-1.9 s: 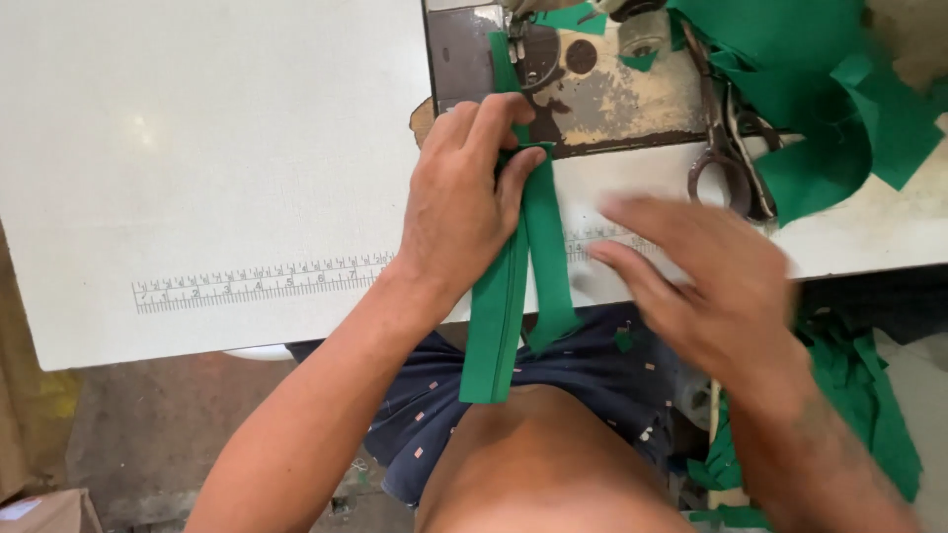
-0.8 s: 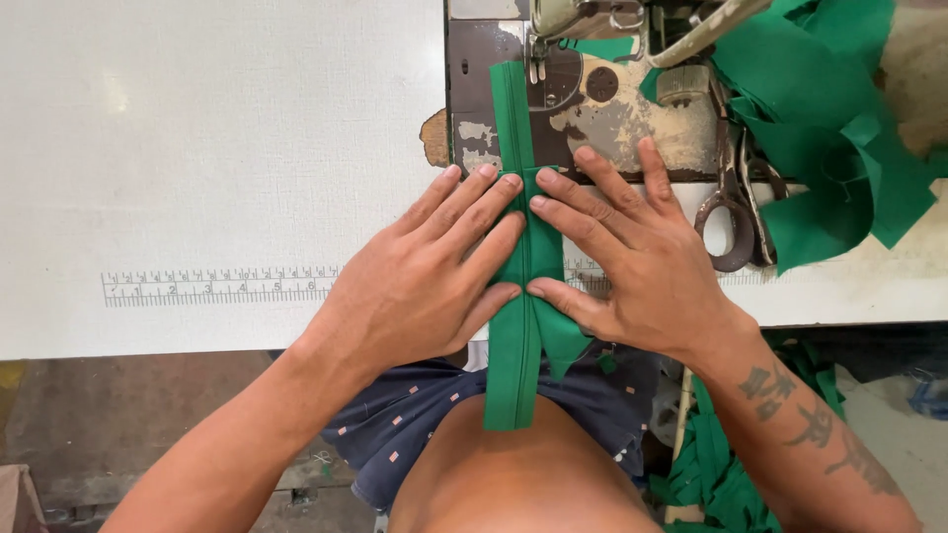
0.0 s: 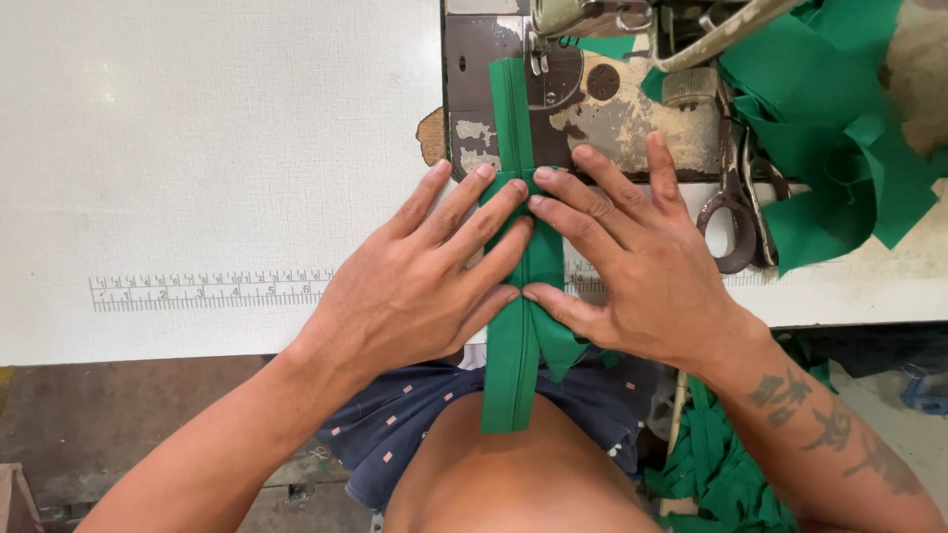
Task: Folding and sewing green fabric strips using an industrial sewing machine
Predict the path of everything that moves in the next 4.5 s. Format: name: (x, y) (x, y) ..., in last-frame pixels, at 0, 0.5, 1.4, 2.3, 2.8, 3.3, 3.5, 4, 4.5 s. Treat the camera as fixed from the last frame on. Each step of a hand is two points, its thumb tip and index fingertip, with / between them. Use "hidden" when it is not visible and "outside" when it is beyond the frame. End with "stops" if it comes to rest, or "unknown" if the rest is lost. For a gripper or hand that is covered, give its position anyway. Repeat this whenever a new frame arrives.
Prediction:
green zipper with fabric strips: (524, 255) (531, 178) (529, 167) (528, 171) (526, 190) (529, 188) (531, 188) (527, 187) (522, 190)
left hand: (524, 296)/(529, 221) (526, 208)/(532, 123) (523, 196)/(533, 114) (519, 197)/(533, 115) (524, 202)/(541, 147) (547, 211)/(541, 147) (547, 214)/(542, 146) (541, 215)/(539, 145) (535, 213)/(538, 140)
right hand: (527, 292)/(530, 200) (539, 207)/(532, 102) (544, 198)/(541, 100) (537, 195)/(536, 102) (593, 66)/(608, 56) (718, 104)/(773, 98) outside outside (599, 56)/(661, 43)

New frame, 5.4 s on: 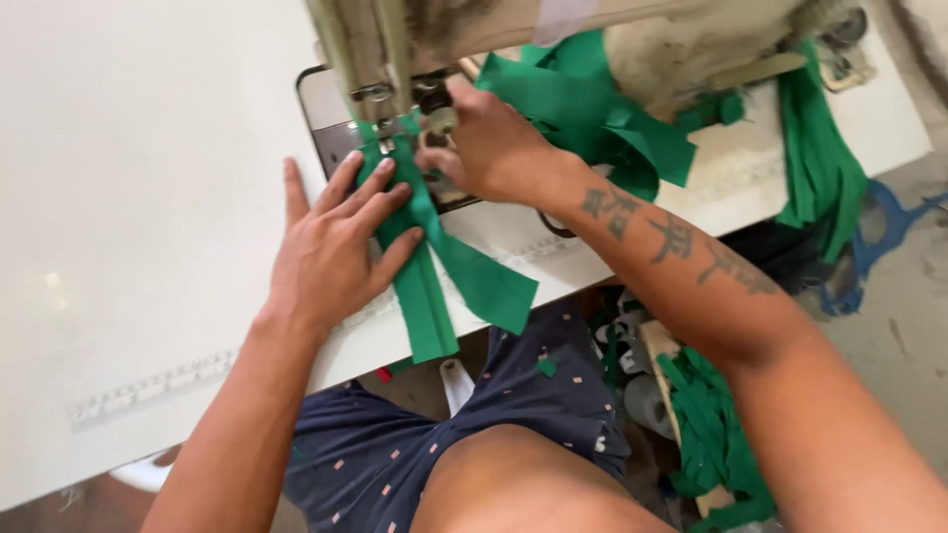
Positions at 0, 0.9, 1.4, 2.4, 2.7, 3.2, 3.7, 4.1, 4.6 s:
green zipper with fabric strips: (407, 222) (403, 218) (424, 228) (419, 241) (415, 238) (403, 220) (387, 182) (399, 186) (392, 188)
left hand: (418, 230)/(406, 187) (419, 231)/(406, 181) (443, 302)/(419, 248) (431, 297)/(424, 255) (429, 299)/(422, 256) (411, 283)/(407, 230) (401, 242)/(398, 189) (409, 245)/(408, 199) (446, 284)/(419, 220)
right hand: (423, 139)/(441, 124) (489, 73)/(509, 60) (501, 286)/(523, 280) (468, 354)/(479, 309) (436, 285)/(413, 220) (425, 267)/(397, 218) (420, 224)/(395, 175) (440, 285)/(458, 288) (470, 271)/(493, 271)

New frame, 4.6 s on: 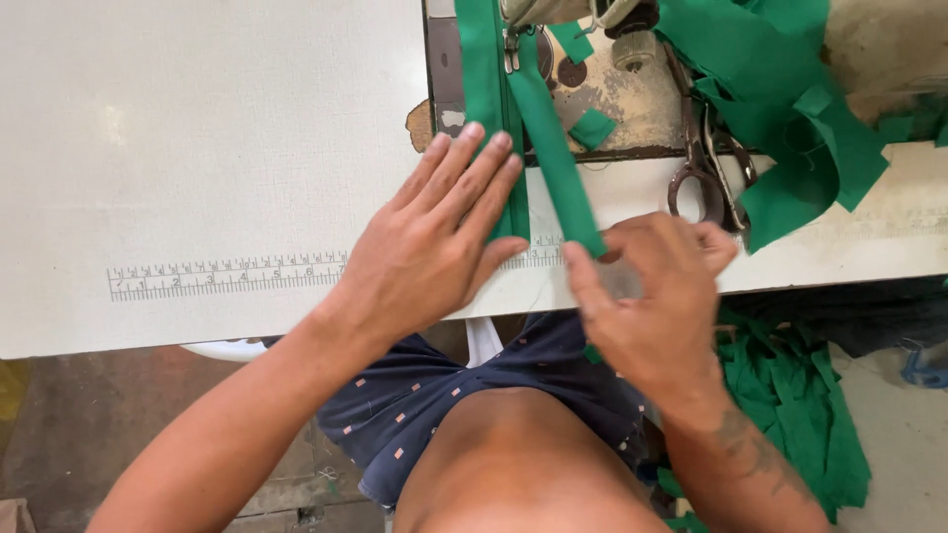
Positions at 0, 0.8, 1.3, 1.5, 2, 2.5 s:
green zipper with fabric strips: (507, 118) (506, 124) (507, 124) (504, 124) (502, 110) (494, 55)
left hand: (534, 253)/(525, 168) (501, 228)/(519, 189) (495, 236)/(523, 200) (501, 238)/(518, 195) (492, 235)/(509, 200) (488, 165)/(505, 131)
right hand: (567, 246)/(595, 255) (523, 261)/(544, 275) (551, 206)/(557, 171) (522, 236)/(515, 175) (522, 237)/(504, 190) (524, 175)/(504, 125)

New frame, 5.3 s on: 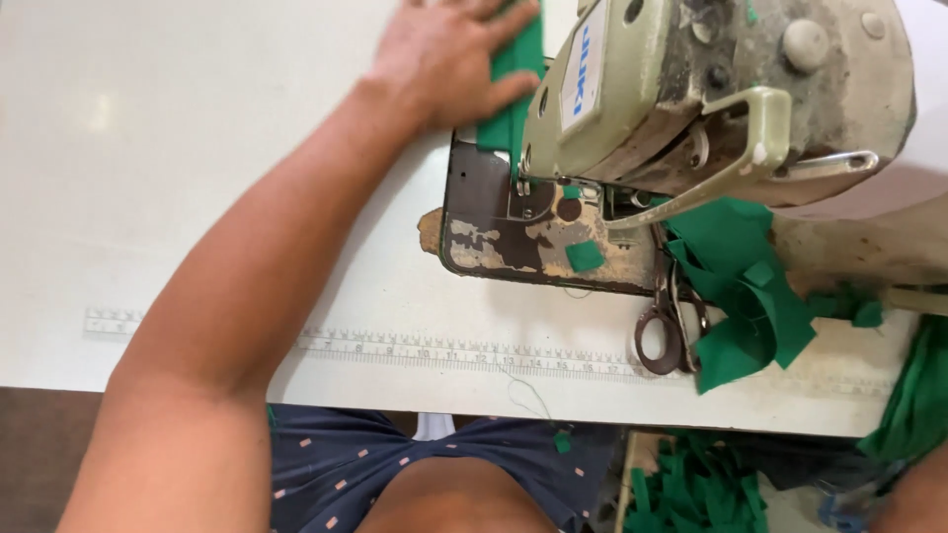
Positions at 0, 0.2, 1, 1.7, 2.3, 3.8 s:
green zipper with fabric strips: (512, 67) outside (254, 327) (300, 340) (332, 298) (342, 288)
metal tailor scissors: (665, 289) (665, 289) (618, 436) (485, 446) (673, 474) (530, 458)
left hand: (529, 64)/(510, 14) (429, 3)/outside (425, 397)/(351, 294) (454, 429)/(387, 322) (381, 350)/(313, 244) (441, 378)/(317, 253)

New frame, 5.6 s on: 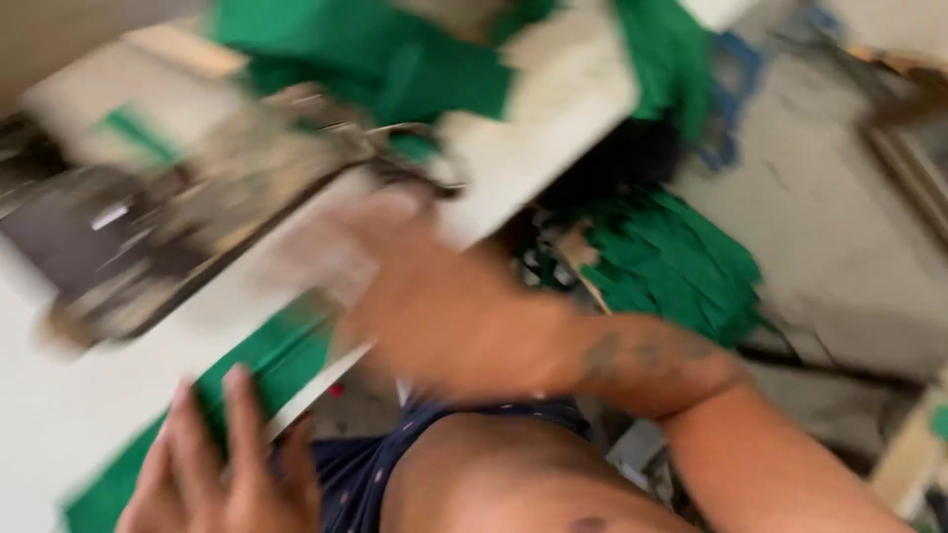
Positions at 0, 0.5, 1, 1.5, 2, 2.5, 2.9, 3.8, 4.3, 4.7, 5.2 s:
green zipper with fabric strips: (222, 392) (514, 289) hidden hidden hidden hidden hidden hidden hidden hidden hidden
green zipper: hidden hidden hidden outside (305, 391) (87, 347) (37, 359) (33, 350) stops
green fabric strip: hidden hidden hidden hidden hidden hidden hidden outside outside (295, 122) (293, 383)
left hand: (300, 422)/(218, 381) (428, 370)/(419, 333) (271, 323)/(234, 293) (273, 335)/(247, 297) (147, 395)/(175, 404) (141, 372)/(5, 333) (221, 379)/(82, 342) (248, 444)/(195, 409) (316, 405)/(283, 358) (296, 452)/(311, 346) (330, 407)/(318, 378)
right hand: (380, 374)/(280, 291) (643, 273)/(623, 250) outside outside (328, 425)/(334, 420) (446, 46)/(452, 17) outside outside outside (425, 217)/(362, 204) (359, 393)/(320, 318)

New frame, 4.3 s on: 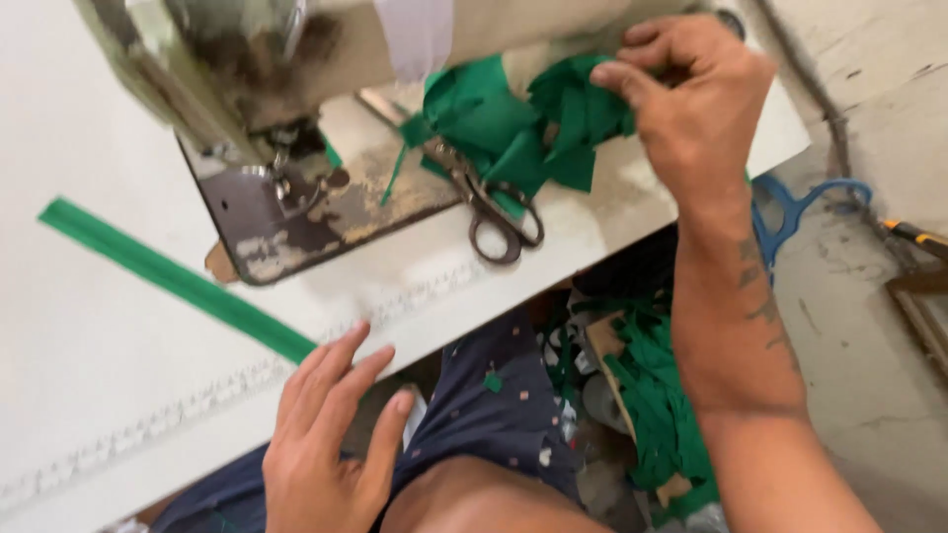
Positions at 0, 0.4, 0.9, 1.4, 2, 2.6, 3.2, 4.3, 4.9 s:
green zipper: (185, 284) (185, 284) (185, 284) (185, 284) (185, 284) (185, 284) (185, 284) (192, 297) (221, 307)
green fabric strip: (581, 96) (496, 200) (388, 374) (387, 390) (376, 414) (390, 428) (331, 440) (240, 342) (251, 345)
left hand: (399, 396)/(386, 354) (374, 429)/(392, 357) (409, 401)/(405, 376) (367, 444)/(328, 422) (367, 431)/(350, 441) (389, 454)/(368, 406) (195, 373)/(214, 387) (117, 279)/(102, 285) (222, 299)/(110, 279)
right hand: (598, 64)/(619, 75) (554, 267)/(509, 253) (437, 394)/(420, 332) (416, 397)/(426, 364) (406, 424)/(409, 379) (412, 413)/(411, 397) (389, 481)/(395, 478) (359, 416)/(349, 395) (369, 424)/(358, 406)

